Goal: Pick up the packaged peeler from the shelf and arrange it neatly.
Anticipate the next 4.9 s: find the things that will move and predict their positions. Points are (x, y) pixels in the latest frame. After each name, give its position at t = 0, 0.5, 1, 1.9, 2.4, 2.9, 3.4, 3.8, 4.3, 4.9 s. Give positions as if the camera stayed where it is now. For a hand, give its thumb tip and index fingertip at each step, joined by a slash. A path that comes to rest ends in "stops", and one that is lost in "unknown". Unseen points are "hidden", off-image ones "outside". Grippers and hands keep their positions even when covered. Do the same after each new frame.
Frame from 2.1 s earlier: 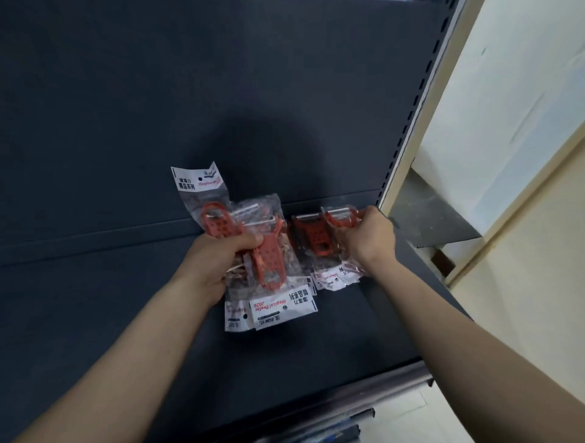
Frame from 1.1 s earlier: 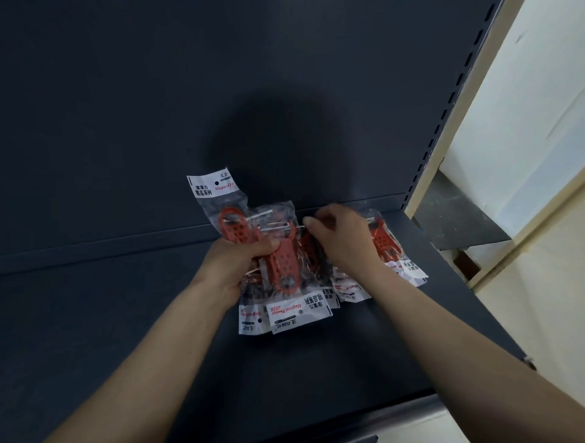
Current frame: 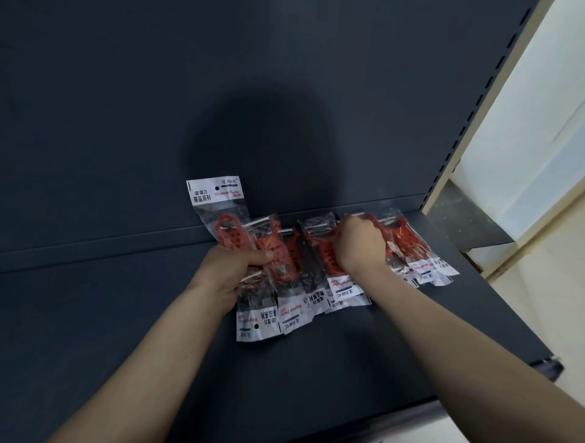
bunch of packaged red peelers: (245, 251) (245, 252) (244, 250) (224, 254) (220, 258) (241, 243) (240, 237) (252, 233) (256, 236) (286, 252)
packaged red peeler: (282, 263) (282, 264) (286, 272) (269, 277) (271, 274) (276, 273) (282, 272) stops
packaged red peeler: hidden hidden hidden (243, 293) (235, 298) (265, 270) (303, 256) (340, 254) (335, 253) hidden
left hand: (275, 257)/(269, 254) (276, 258)/(270, 257) (277, 248)/(274, 243) (241, 237)/(253, 246) (241, 249)/(247, 253) (257, 252)/(268, 240) (256, 254)/(267, 241) (264, 246)/(264, 238) (260, 248)/(261, 239) (283, 239)/(270, 225)
right hand: (351, 235)/(344, 238) (349, 232)/(343, 236) (280, 244)/(278, 241) (276, 268)/(286, 248) (293, 253)/(298, 249) (262, 241)/(269, 236) (314, 226)/(320, 247) (348, 227)/(349, 240) (338, 225)/(347, 236) (292, 243)/(285, 236)

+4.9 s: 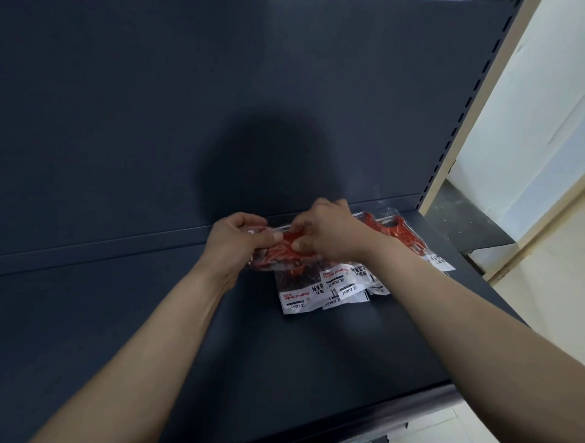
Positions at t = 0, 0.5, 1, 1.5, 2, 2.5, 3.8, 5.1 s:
bunch of packaged red peelers: (285, 248) (286, 250) (288, 255) (279, 259) (279, 259) hidden hidden hidden
left hand: (282, 237)/(269, 224) (244, 230)/(247, 223) (233, 246)/(239, 240) (229, 253)/(234, 242) (119, 342)/(116, 324) outside outside outside
right hand: (291, 241)/(284, 235) (305, 234)/(310, 240) (309, 236)/(306, 237) (271, 238)/(282, 238) (191, 309)/(195, 277) outside outside outside

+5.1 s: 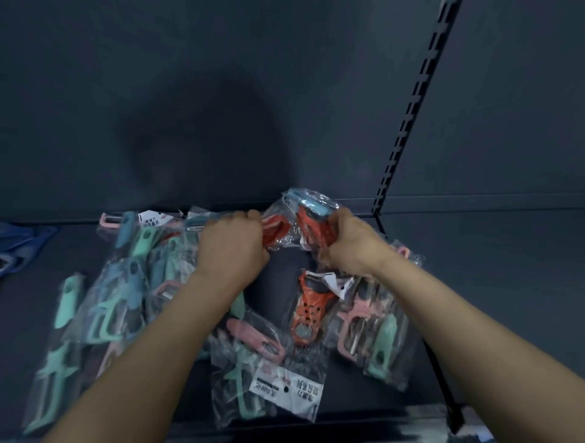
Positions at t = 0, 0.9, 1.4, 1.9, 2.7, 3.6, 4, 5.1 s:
bundle of packaged red peelers: (272, 230) (307, 271) (173, 249) (147, 246) (228, 221) (365, 237) (307, 232) (265, 248)
small bunch of packaged red peelers: (315, 228) (364, 224) (275, 226) (251, 232) (310, 220) (439, 223) (400, 215) (360, 226)
packaged pink peeler: (358, 320) (358, 320) (358, 320) (358, 320) (358, 320) (358, 320) (319, 324) (321, 324)
left hand: (257, 244)/(249, 227) (323, 306)/(298, 283) (201, 249)/(192, 256) (172, 241)/(162, 242) (250, 223)/(243, 221) (371, 264)/(365, 255) (329, 261)/(304, 233) (288, 263)/(274, 260)
right hand: (322, 256)/(329, 223) (363, 244)/(373, 251) (290, 232)/(286, 232) (267, 240)/(268, 228) (304, 250)/(310, 251) (439, 251)/(436, 234) (404, 245)/(396, 223) (365, 258)/(358, 216)

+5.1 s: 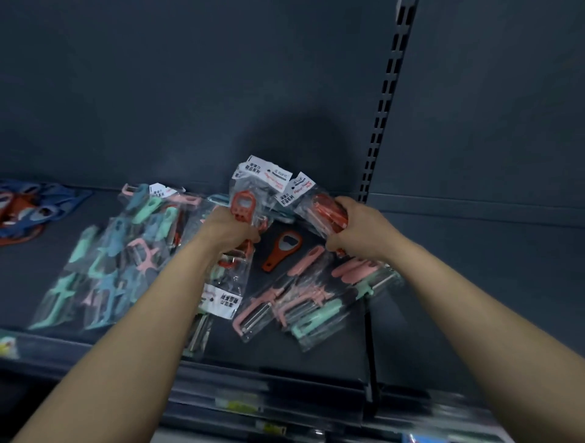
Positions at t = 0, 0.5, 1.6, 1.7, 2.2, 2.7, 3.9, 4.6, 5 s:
bundle of packaged red peelers: (241, 224) (247, 218) outside outside outside outside outside outside outside
small bunch of packaged red peelers: (327, 213) (287, 208) outside outside outside outside outside outside outside
left hand: (259, 239)/(248, 235) (270, 222)/(265, 217) outside outside outside outside outside outside outside
right hand: (326, 242)/(329, 205) (309, 243)/(322, 192) outside outside outside outside outside outside outside

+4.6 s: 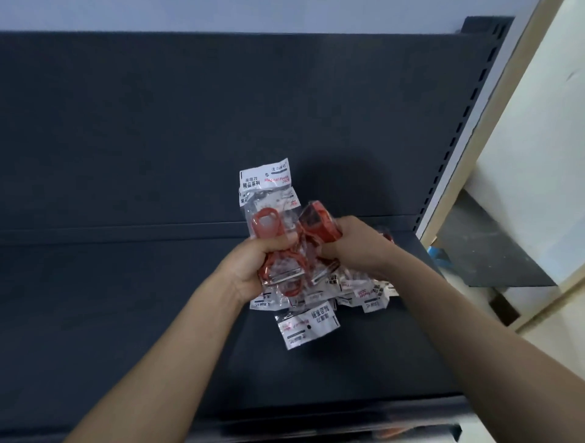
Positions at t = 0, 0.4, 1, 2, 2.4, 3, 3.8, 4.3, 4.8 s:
bundle of packaged red peelers: (279, 251) (283, 251) (294, 250) (291, 246) (290, 244) (271, 245) (273, 247) (267, 246) (269, 255)
small bunch of packaged red peelers: (321, 227) (374, 237) (391, 246) (379, 252) stops
packaged red peeler: hidden (319, 253) (333, 258) (330, 254) (329, 249) (347, 244) (357, 255) (351, 256) hidden
left hand: (300, 242)/(306, 239) (305, 244)/(304, 242) (317, 247)/(316, 242) (313, 243)/(312, 239) (311, 237)/(317, 235) (294, 235)/(296, 233) (296, 241)/(296, 237) (290, 241)/(290, 237) (288, 248)/(297, 245)
right hand: (316, 253)/(320, 253) (357, 237)/(361, 245) (379, 241)/(386, 251) (355, 220)/(358, 219) (326, 241)/(328, 245) (362, 214)/(346, 213) (342, 250)/(351, 250) (340, 240)/(351, 238) (298, 246)/(292, 239)

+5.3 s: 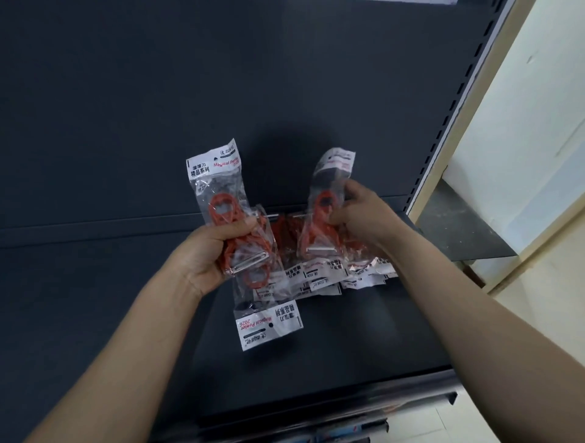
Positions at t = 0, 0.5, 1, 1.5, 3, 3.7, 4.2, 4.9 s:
bundle of packaged red peelers: (238, 239) (268, 242) (268, 243) (226, 246) (227, 236) (229, 233) (307, 221) (371, 225)
packaged red peeler: (324, 217) (327, 223) (324, 248) (318, 236) hidden hidden hidden hidden
packaged red peeler: (259, 283) (282, 291) (260, 293) (240, 287) (297, 246) (311, 251) hidden hidden
left hand: (259, 228)/(261, 225) (289, 235)/(296, 233) (294, 246)/(297, 237) (247, 233)/(248, 233) (235, 242)/(239, 236) (236, 237)/(239, 232) (298, 221)/(305, 217) (358, 185)/(355, 194)
right hand: (327, 221)/(322, 191) (324, 215)/(335, 216) (312, 244)/(309, 236) (325, 227)/(337, 229) (293, 203)/(300, 213) (267, 198)/(275, 203) (319, 207)/(311, 196) (380, 229)/(380, 226)

